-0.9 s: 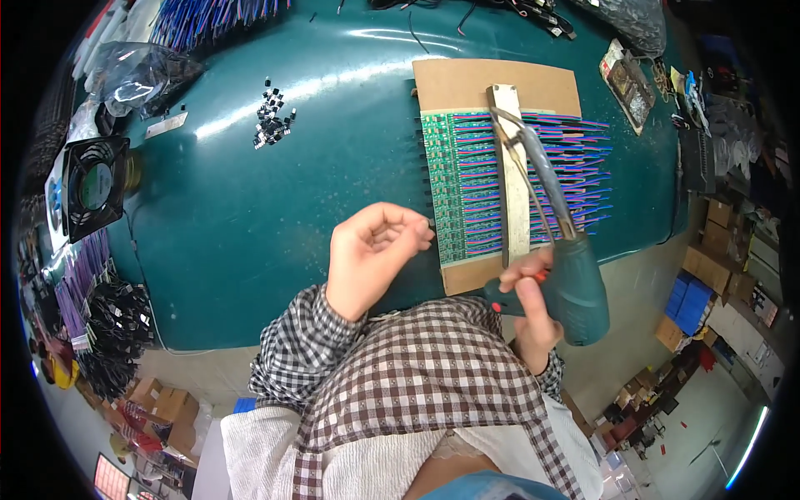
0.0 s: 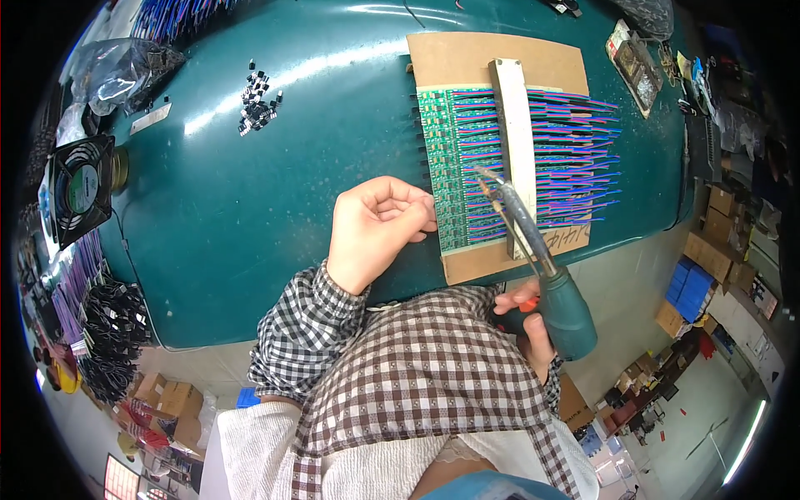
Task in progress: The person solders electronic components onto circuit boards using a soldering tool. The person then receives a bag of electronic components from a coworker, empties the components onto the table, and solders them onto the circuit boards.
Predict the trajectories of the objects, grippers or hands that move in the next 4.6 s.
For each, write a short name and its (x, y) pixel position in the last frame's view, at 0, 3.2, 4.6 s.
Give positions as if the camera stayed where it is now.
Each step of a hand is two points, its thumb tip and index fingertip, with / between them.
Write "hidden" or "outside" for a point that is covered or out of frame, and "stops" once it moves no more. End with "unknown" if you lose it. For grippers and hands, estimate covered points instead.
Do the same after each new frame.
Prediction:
green soldering gun: (559, 290) (534, 312) (591, 261)
left hand: (427, 202)/(426, 203) (430, 203)/(426, 205) (403, 207)/(406, 198)
right hand: (526, 318)/(522, 290) (495, 332)/(502, 310) (554, 287)/(547, 246)

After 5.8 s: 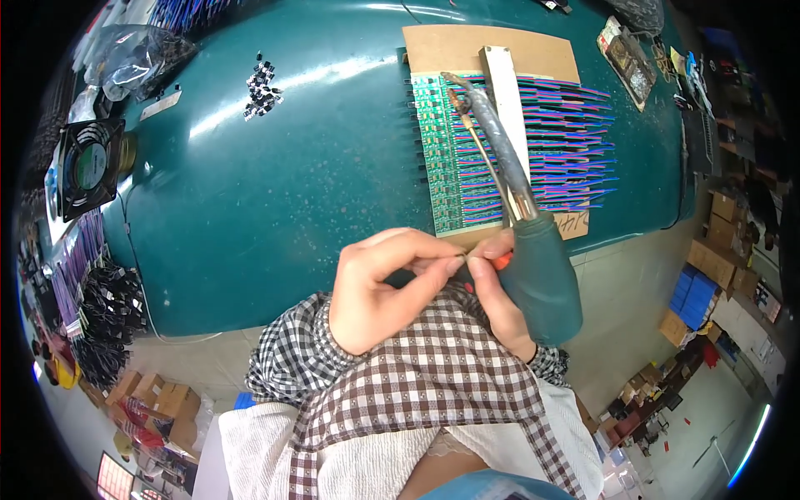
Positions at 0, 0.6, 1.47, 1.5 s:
green soldering gun: (539, 247) (560, 285) (534, 304) (534, 304)
small black component: (464, 255) (430, 202) stops
left hand: (447, 268)/(452, 253) (423, 197)/(424, 195) stops
right hand: (473, 265)/(485, 252) (521, 307)/(521, 285) (494, 325)/(500, 305) (493, 325)/(500, 306)

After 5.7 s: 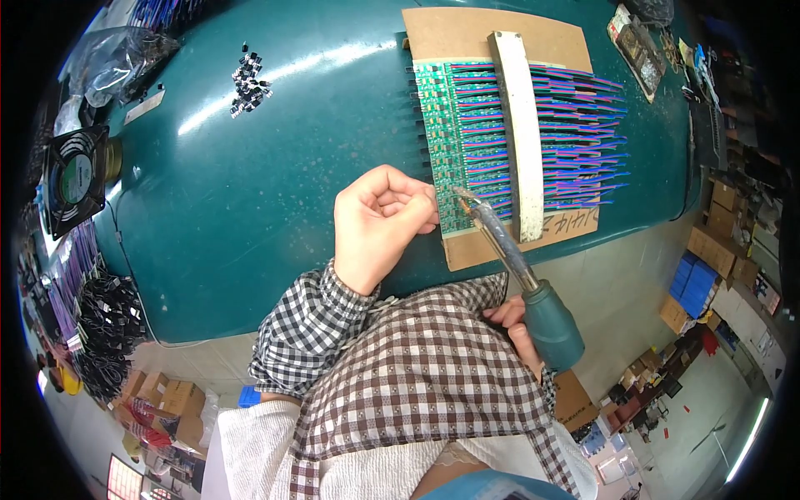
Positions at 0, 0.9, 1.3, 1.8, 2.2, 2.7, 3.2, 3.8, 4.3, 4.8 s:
green soldering gun: (545, 306) (605, 269) (571, 250) (560, 246) (560, 245) (554, 244) (564, 249) (580, 246) (600, 248) (625, 234)
left hand: (427, 189)/(427, 192) (298, 130)/(286, 111) (261, 95)/(253, 97) (248, 97)/(241, 96) (247, 100)/(240, 100) (258, 122)/(261, 104) (420, 207)/(425, 195) (386, 186)/(386, 172) (314, 137)/(315, 129) (293, 121)/(285, 102)
right hand: (508, 327)/(511, 315) (586, 284)/(572, 252) (552, 267)/(544, 247) (534, 269)/(530, 246) (535, 273)/(531, 249) (530, 268)/(524, 239) (532, 267)/(519, 236) (556, 273)/(538, 232) (581, 274)/(561, 236) (618, 249)/(598, 222)

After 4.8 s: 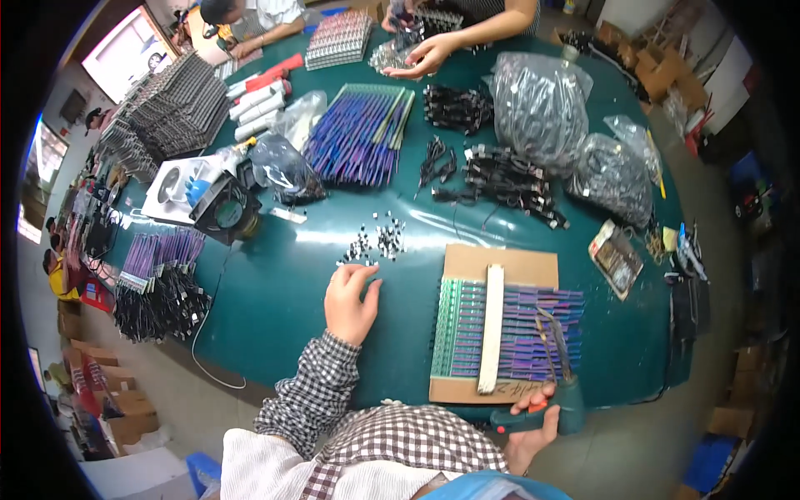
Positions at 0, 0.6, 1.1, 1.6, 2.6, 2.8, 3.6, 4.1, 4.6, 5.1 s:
green soldering gun: (569, 397) (613, 394) (613, 391) stops
small dark plastic bag of components: hidden (448, 21) (448, 21) (448, 21) (423, 142) (402, 135) (389, 150) (390, 146) (389, 147) (386, 172)
left hand: (373, 284)/(373, 272) (377, 212)/(364, 194) (417, 263)/(417, 239) (394, 205)/(389, 190) (428, 162)/(420, 140) (416, 154)/(400, 135) (388, 137)/(377, 139) (392, 133)/(374, 132) (390, 127)/(385, 128) (391, 157)/(379, 159)
right hand: (560, 407)/(548, 390) (614, 398)/(604, 389) (617, 394)/(608, 383) stops

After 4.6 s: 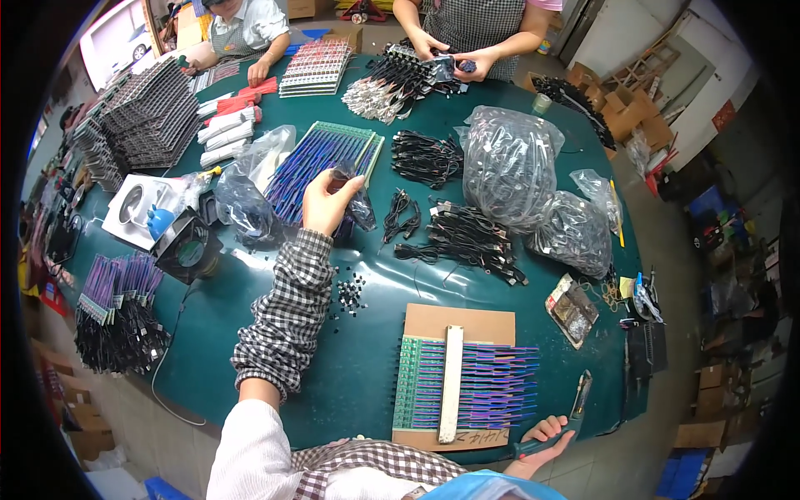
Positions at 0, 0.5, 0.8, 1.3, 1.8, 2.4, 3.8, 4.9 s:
green soldering gun: (572, 426) (574, 426) (576, 424) (575, 426) (579, 414) (582, 398) (560, 429) (579, 433)
small dark plastic bag of components: (358, 204) (353, 231) (365, 233) (363, 243) stops
small clear bag with white label: (439, 69) (439, 69) (439, 69) (376, 85) (351, 96) (280, 189) (604, 203) (612, 218)
left hand: (359, 180)/(354, 179) (359, 213)/(346, 212) (368, 211)/(348, 213) (381, 104)/(346, 89) (391, 96)/(373, 92) (295, 220)/(286, 219) (596, 229)/(589, 223) (617, 240)/(608, 231)

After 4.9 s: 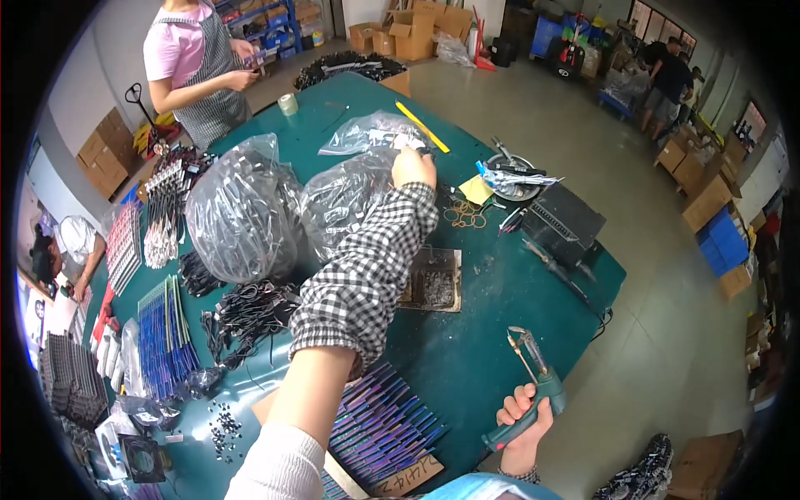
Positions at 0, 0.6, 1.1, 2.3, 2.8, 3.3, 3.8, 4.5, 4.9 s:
green soldering gun: (548, 385) (553, 393) (552, 378) (561, 364) stops
small dark plastic bag of components: (200, 381) (200, 381) (200, 381) (185, 373) (161, 343) (168, 353) (169, 354) (168, 351) (190, 359)
small clear bag with white label: (408, 140) (417, 153) hidden hidden hidden hidden hidden hidden hidden
left hand: (428, 156)/(411, 157) (442, 182)/(430, 173) (266, 400)/(264, 369) (170, 369)/(170, 365) (144, 345)/(150, 346) (151, 353)/(154, 352) (152, 351)/(154, 354) (156, 348)/(151, 333) (181, 347)/(178, 332)
right hand: (547, 400)/(530, 393) (550, 404)/(535, 398) (552, 382)/(538, 377) (561, 376)/(548, 371) stops

